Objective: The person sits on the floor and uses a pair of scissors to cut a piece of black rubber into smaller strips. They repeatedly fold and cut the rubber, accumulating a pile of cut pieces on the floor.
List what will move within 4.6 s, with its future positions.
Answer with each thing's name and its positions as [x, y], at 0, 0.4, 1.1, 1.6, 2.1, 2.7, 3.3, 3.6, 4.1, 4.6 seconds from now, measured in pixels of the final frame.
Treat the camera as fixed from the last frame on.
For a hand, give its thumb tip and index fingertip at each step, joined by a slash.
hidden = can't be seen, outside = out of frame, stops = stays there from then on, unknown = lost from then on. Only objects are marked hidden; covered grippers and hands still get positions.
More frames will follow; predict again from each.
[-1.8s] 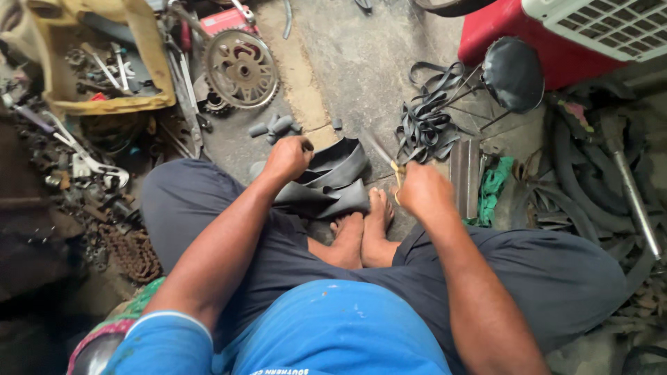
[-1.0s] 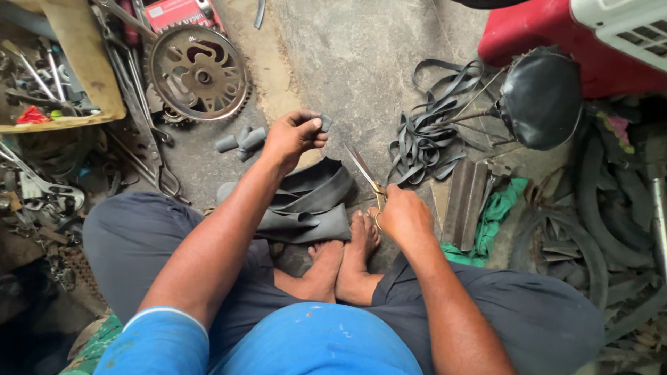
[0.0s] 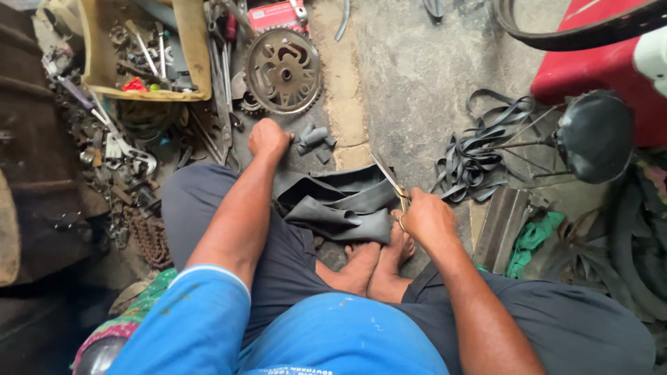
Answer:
brass-handled scissors: [398, 191] [386, 176] [392, 161] [385, 181] [377, 174] [376, 172] [376, 173] [377, 176] [381, 173] [407, 162]
small black rubber piece: hidden hidden [320, 120] [353, 137] [348, 140] [354, 143] [355, 147] [355, 148] [356, 140] [351, 133]
left hand: [295, 134]/[276, 131] [284, 123]/[279, 120] [324, 123]/[319, 117] [349, 133]/[352, 132] [352, 130]/[351, 131] [357, 133]/[358, 136] [359, 136]/[361, 138] [358, 138]/[361, 138] [355, 136]/[357, 136] [357, 137]/[355, 133]
right hand: [395, 215]/[414, 204] [384, 200]/[401, 186] [379, 184]/[400, 170] [373, 212]/[396, 193] [368, 204]/[389, 187] [362, 201]/[383, 187] [360, 201]/[382, 189] [362, 201]/[383, 190] [372, 198]/[390, 193] [387, 178]/[407, 169]

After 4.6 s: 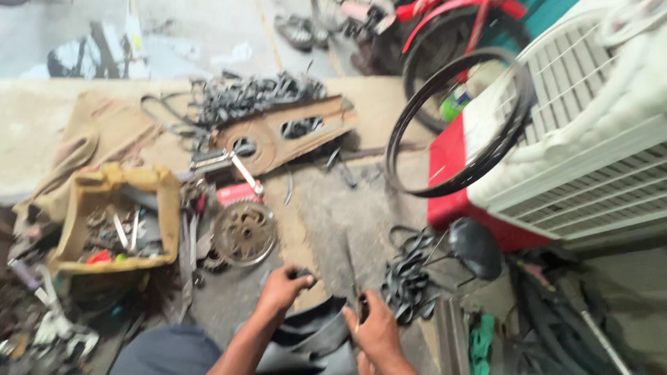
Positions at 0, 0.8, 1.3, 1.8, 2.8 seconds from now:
brass-handled scissors: [359, 295] [335, 283] hidden hidden [421, 173]
left hand: [312, 280]/[310, 277] [314, 264]/[312, 262] unknown

